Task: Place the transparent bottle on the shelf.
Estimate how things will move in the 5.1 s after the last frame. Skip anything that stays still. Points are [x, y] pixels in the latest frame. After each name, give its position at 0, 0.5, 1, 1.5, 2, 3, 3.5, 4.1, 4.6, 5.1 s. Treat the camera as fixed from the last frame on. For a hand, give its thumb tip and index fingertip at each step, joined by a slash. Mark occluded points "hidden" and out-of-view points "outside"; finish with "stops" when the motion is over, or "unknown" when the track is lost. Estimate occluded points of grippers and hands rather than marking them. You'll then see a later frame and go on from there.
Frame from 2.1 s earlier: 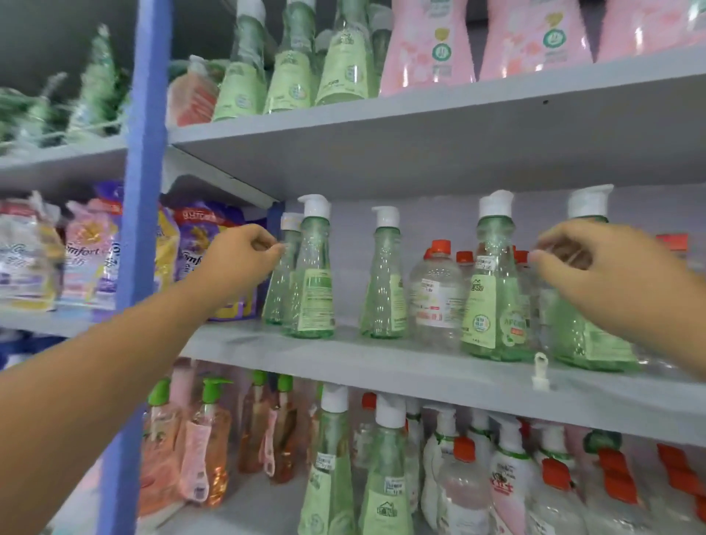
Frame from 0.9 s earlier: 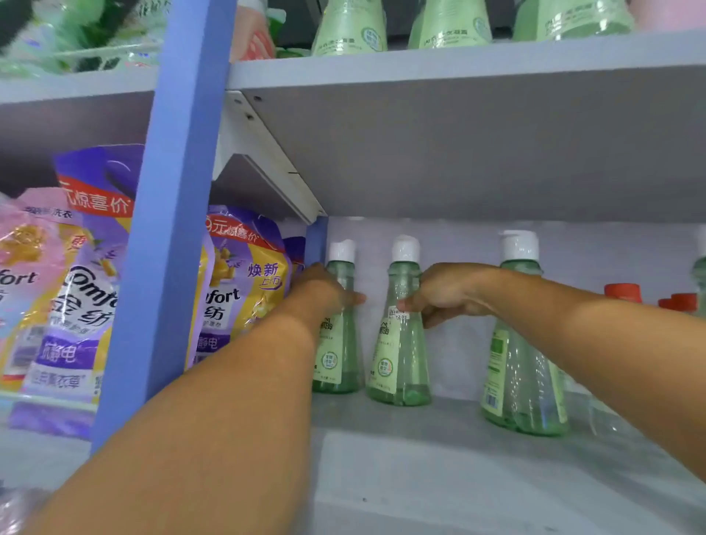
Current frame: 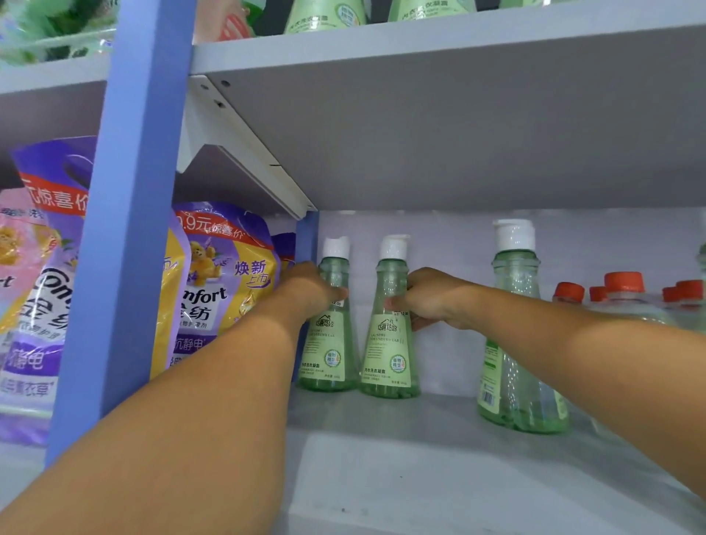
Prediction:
green bottle with white pump: [330, 327] [337, 304] stops
green bottle with white pump: [521, 340] [521, 340] [470, 334] [453, 332] [454, 332] stops
green bottle with white pump: outside outside outside outside outside outside [549, 351] [332, 330] [315, 328] [311, 328]
green bottle with white pump: outside outside outside outside outside outside outside [437, 335] [390, 332] [388, 331]
left hand: [348, 291]/[321, 280] [384, 256]/[358, 249] [401, 310]/[375, 282] [402, 323]/[382, 298] [404, 314]/[380, 294] outside [608, 290]/[517, 264] [376, 297]/[318, 273] [332, 290]/[323, 285] [321, 271]/[319, 274]
right hand: [384, 303]/[387, 302] [515, 247]/[557, 262] [439, 297]/[463, 293] [434, 298]/[450, 301] [436, 297]/[455, 303] outside outside [423, 304]/[431, 301] [367, 281]/[386, 287] [368, 282]/[385, 283]

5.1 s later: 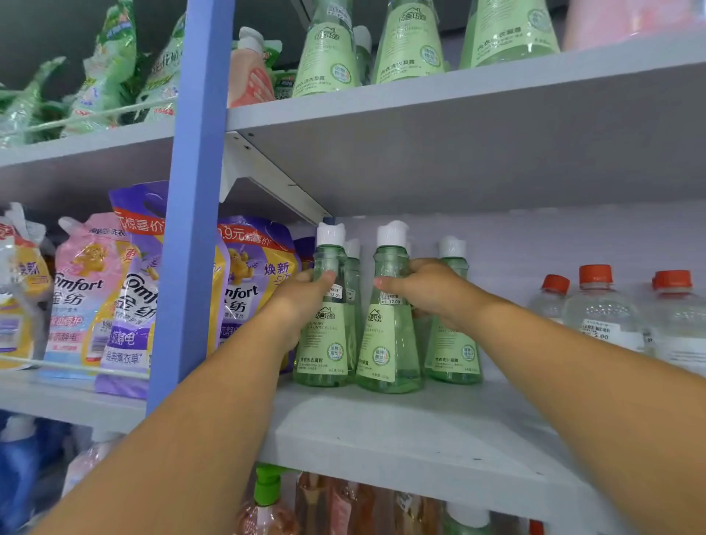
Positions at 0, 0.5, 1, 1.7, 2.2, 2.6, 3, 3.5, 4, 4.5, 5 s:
clear bottle with red cap: [603, 331] [603, 331] [603, 331] [603, 331] [612, 347] [597, 350] [484, 348] [486, 310] stops
clear bottle with red cap: [548, 309] [548, 309] [548, 309] [548, 309] [548, 309] [548, 309] [548, 309] [548, 309] [550, 343] [549, 342] [538, 345]
clear bottle with red cap: hidden hidden hidden hidden hidden [611, 344] [611, 344] [611, 344] [611, 344] [608, 346] [596, 347]
left hand: [333, 270]/[332, 273] [331, 269]/[325, 269] [333, 275]/[320, 277] [345, 236]/[336, 220] [677, 305]/[594, 295] [623, 316]/[575, 285] [515, 314]/[451, 266] [582, 279]/[563, 241] [572, 311]/[532, 293] [547, 283]/[538, 292] [546, 287]/[521, 284]
right hand: [371, 279]/[386, 279] [375, 284]/[384, 283] [374, 283]/[386, 288] [409, 271]/[432, 264] outside outside [679, 327]/[665, 293] outside [664, 247]/[657, 245] [592, 291]/[594, 295] [580, 291]/[592, 297]

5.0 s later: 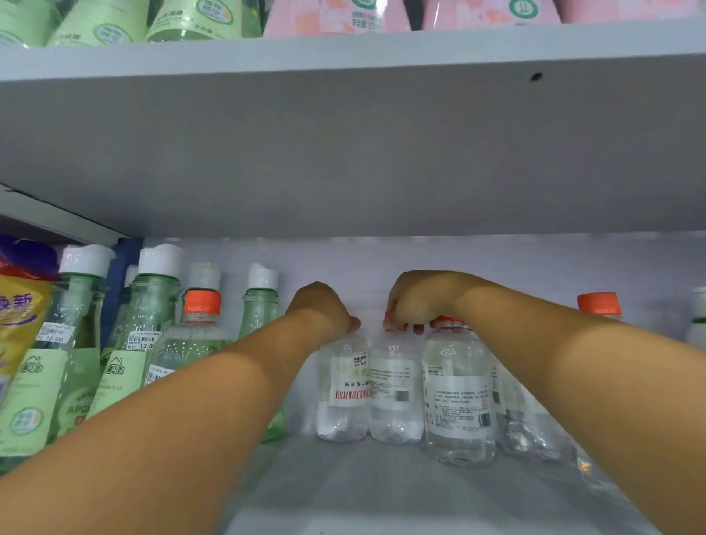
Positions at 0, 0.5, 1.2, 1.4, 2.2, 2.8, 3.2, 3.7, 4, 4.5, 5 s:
clear bottle with red cap: [458, 395] [458, 395] [458, 395] [458, 395] [416, 396] [384, 391] [382, 392] [383, 391] [383, 391] [323, 397] [327, 393]
clear bottle with red cap: [482, 375] [482, 375] [482, 375] [482, 375] [482, 375] [448, 380] stops
clear bottle with red cap: [529, 403] [529, 403] [529, 403] [529, 403] [529, 403] [529, 403] [529, 403] [529, 403] [529, 403] [535, 387] [504, 379]
left hand: [356, 320]/[338, 317] [362, 324]/[347, 320] [362, 330]/[347, 320] [359, 329]/[345, 318] [445, 353]/[419, 315] [405, 355]/[399, 316] [402, 360]/[397, 325] [353, 330]/[326, 320] [356, 305]/[332, 306] [369, 348]/[357, 298] [368, 346]/[361, 307]
right hand: [387, 324]/[401, 330] [390, 315]/[389, 318] [384, 322]/[406, 325] [382, 320]/[407, 321] [407, 286]/[421, 302] [447, 319]/[457, 330] [440, 317]/[460, 331] [435, 316]/[459, 325] [433, 311]/[454, 318] [510, 318]/[529, 324] [511, 317]/[489, 311]

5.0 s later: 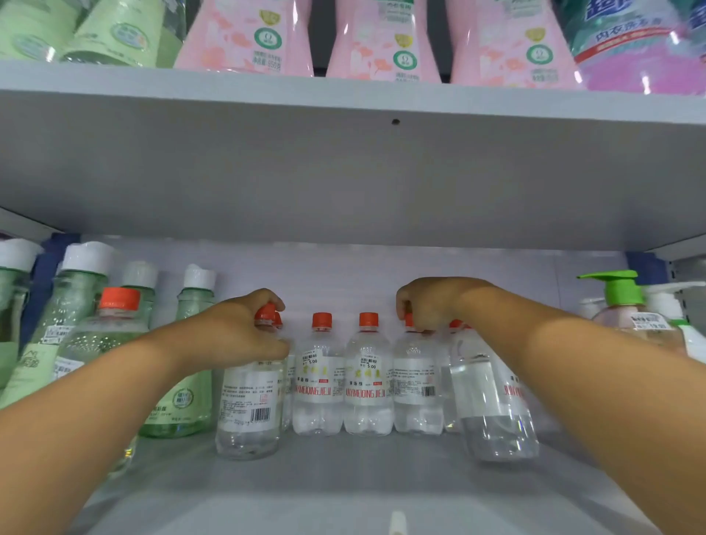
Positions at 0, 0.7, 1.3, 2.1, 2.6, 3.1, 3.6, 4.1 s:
clear bottle with red cap: [493, 392] [499, 398] [523, 390] [514, 383] stops
clear bottle with red cap: [253, 389] [254, 389] [261, 388] [292, 391] [297, 391] stops
left hand: [289, 344]/[288, 309] [288, 344]/[276, 320] [297, 345]/[292, 310] [329, 350]/[319, 302] [330, 350]/[325, 305] [329, 345]/[325, 303] [335, 343]/[327, 297] [330, 348]/[318, 299]
right hand: [427, 321]/[412, 316] [481, 371]/[482, 343] [519, 356]/[526, 345] [407, 290]/[438, 307] [411, 315]/[408, 318] [401, 319]/[419, 327] [456, 305]/[461, 308] [446, 318]/[471, 331]

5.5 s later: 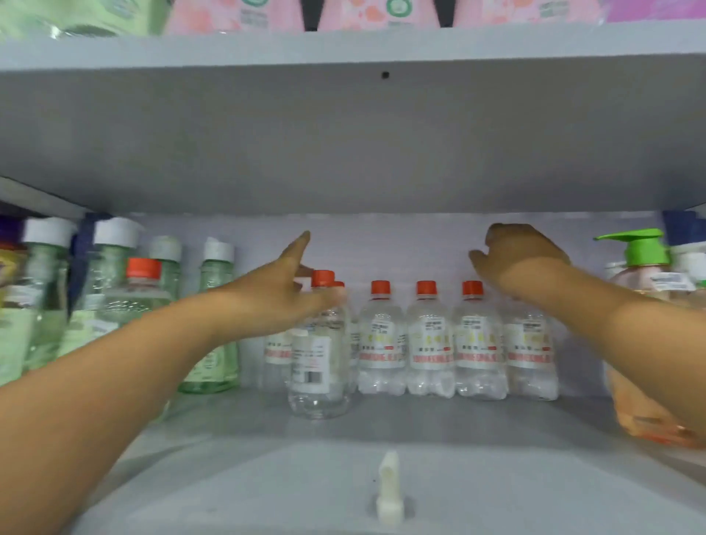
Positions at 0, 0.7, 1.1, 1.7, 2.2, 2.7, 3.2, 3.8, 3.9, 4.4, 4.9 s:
clear bottle with red cap: [132, 320] [171, 348] [267, 347] [275, 346] [271, 347] [273, 347] [272, 346] [269, 346] stops
left hand: [351, 290]/[319, 232] [188, 322]/[169, 284] [267, 330]/[262, 293] [286, 317]/[279, 299] [266, 306]/[281, 295] [295, 303]/[275, 293] [276, 310]/[275, 295] [278, 313]/[276, 295] [274, 309]/[274, 293] [273, 313]/[274, 298] [319, 247]/[292, 239]
right hand: [473, 251]/[487, 248] [289, 307]/[316, 285] [330, 312]/[319, 287] [309, 301]/[327, 299] [304, 296]/[322, 298] [300, 294]/[324, 298] [304, 300]/[320, 301] [310, 303]/[324, 301] [310, 311]/[328, 293] [309, 307]/[333, 290] [398, 259]/[412, 241]

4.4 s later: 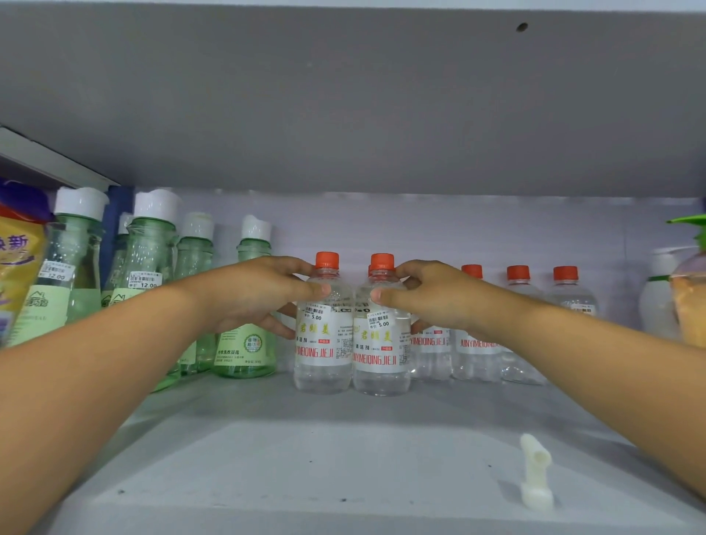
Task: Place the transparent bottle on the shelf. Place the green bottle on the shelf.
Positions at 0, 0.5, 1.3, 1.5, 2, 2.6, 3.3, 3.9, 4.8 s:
orange bottle with green pump: [693, 303] [693, 303] outside [683, 339] [673, 338] hidden outside outside outside
white pump bottle: hidden outside outside [700, 333] [641, 329] stops
left hand: [331, 294]/[325, 279] [397, 223]/[358, 215] outside outside/[678, 283] outside/[666, 291] unknown
right hand: [369, 288]/[383, 271] [488, 236]/[487, 219] outside [702, 341]/[694, 321] outside unknown

